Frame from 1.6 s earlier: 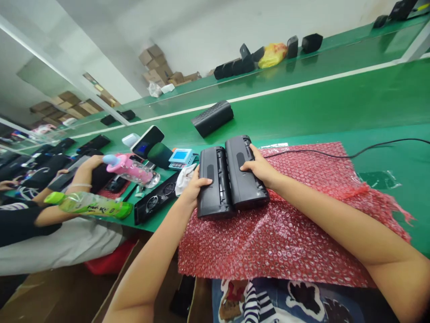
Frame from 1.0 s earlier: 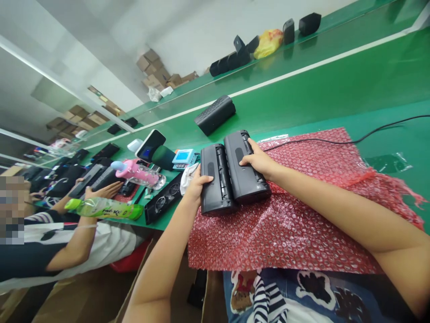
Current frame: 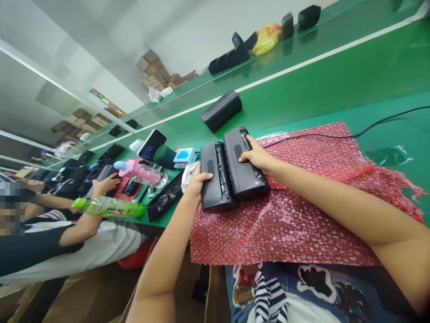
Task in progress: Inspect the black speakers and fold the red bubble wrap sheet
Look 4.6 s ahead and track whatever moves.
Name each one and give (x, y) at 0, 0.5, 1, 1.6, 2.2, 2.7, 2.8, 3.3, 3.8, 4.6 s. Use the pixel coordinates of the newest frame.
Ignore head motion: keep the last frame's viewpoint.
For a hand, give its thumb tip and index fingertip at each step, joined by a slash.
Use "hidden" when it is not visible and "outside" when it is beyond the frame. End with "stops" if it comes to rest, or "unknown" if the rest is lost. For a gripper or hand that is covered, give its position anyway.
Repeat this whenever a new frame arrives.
black speaker: (217, 177) (217, 177) (217, 177) (217, 177) (220, 177) (215, 180) (216, 185) (231, 202) (240, 157) (247, 154)
black speaker: (245, 163) (246, 163) (246, 163) (245, 163) (251, 162) (257, 158) (261, 162) (287, 182) (289, 137) (281, 146)
left hand: (212, 176)/(210, 160) (213, 176)/(210, 160) (212, 175)/(210, 160) (212, 176)/(210, 160) (218, 172)/(209, 156) (216, 176)/(205, 161) (218, 179)/(203, 163) (229, 198)/(209, 178) (241, 149)/(215, 140) (245, 148)/(240, 138)
right hand: (239, 159)/(247, 135) (239, 159)/(247, 135) (239, 159)/(246, 135) (238, 159)/(247, 136) (232, 171)/(233, 155) (246, 158)/(263, 129) (249, 162)/(269, 129) (272, 194)/(291, 131) (271, 147)/(301, 86) (274, 137)/(286, 118)

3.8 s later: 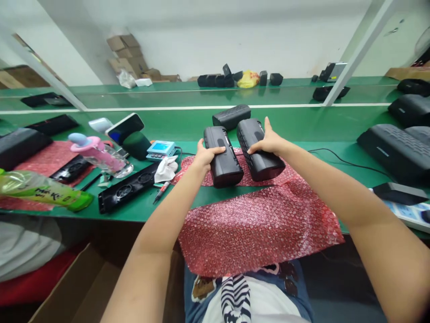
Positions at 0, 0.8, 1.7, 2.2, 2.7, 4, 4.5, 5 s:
black speaker: (222, 157) (228, 156) (229, 155) (229, 155) (229, 155) (230, 153) (231, 154) (254, 152)
black speaker: (259, 149) (253, 155) (254, 154) (254, 154) (254, 154) (254, 156) (255, 155) (285, 126)
red bubble wrap sheet: (259, 226) (259, 226) (235, 212) (234, 208) (247, 210) (243, 206) stops
left hand: (225, 150)/(202, 140) (228, 151)/(224, 144) (182, 188)/(177, 191) (215, 212)/(211, 196) (217, 209)/(214, 192) unknown
right hand: (248, 153)/(270, 119) (250, 147)/(258, 137) (284, 208)/(285, 190) (287, 182)/(284, 174) (290, 179)/(289, 179) (242, 148)/(241, 139) (253, 145)/(253, 147) (298, 112)/(280, 120)

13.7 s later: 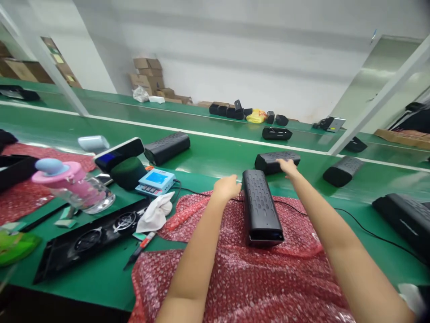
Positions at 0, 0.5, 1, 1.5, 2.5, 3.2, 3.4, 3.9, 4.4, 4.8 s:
black speaker: (261, 206) (262, 208) (264, 205) (261, 209) (260, 207) (270, 196) (282, 179) (274, 177) (243, 171) (262, 176)
left hand: (241, 184)/(237, 181) (238, 180)/(232, 172) (232, 175)/(226, 167) (231, 176)/(226, 168) (232, 177)/(227, 170) (258, 182)/(257, 185) (257, 173)/(265, 165) (284, 197)/(269, 159) (217, 169)/(235, 164) (251, 166)/(248, 149)

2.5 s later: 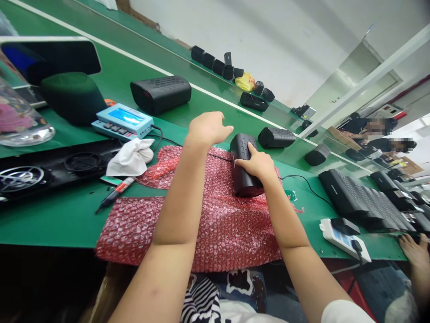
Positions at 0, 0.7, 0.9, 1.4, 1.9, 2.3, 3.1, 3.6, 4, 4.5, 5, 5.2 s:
black speaker: (246, 166) (256, 157) (271, 143) (273, 134) (254, 116) (275, 123) (265, 129) (258, 129) (257, 131) (263, 130) (260, 130) (258, 130)
left hand: (231, 128)/(223, 122) (251, 141)/(248, 146) (262, 126)/(267, 121) (289, 145)/(279, 111) (231, 104)/(236, 114) (274, 105)/(263, 94) (279, 127)/(258, 92) (276, 126)/(256, 90) (280, 126)/(259, 89) (285, 128)/(259, 81) (278, 129)/(258, 84) (278, 128)/(261, 85)
right hand: (235, 160)/(250, 143) (268, 149)/(253, 153) (291, 142)/(262, 138) (281, 137)/(260, 124) (276, 130)/(276, 101) (282, 127)/(276, 102) (264, 143)/(277, 103) (259, 141)/(268, 106) (258, 154)/(267, 111) (255, 152)/(265, 107) (259, 152)/(268, 105) (260, 153)/(267, 108)

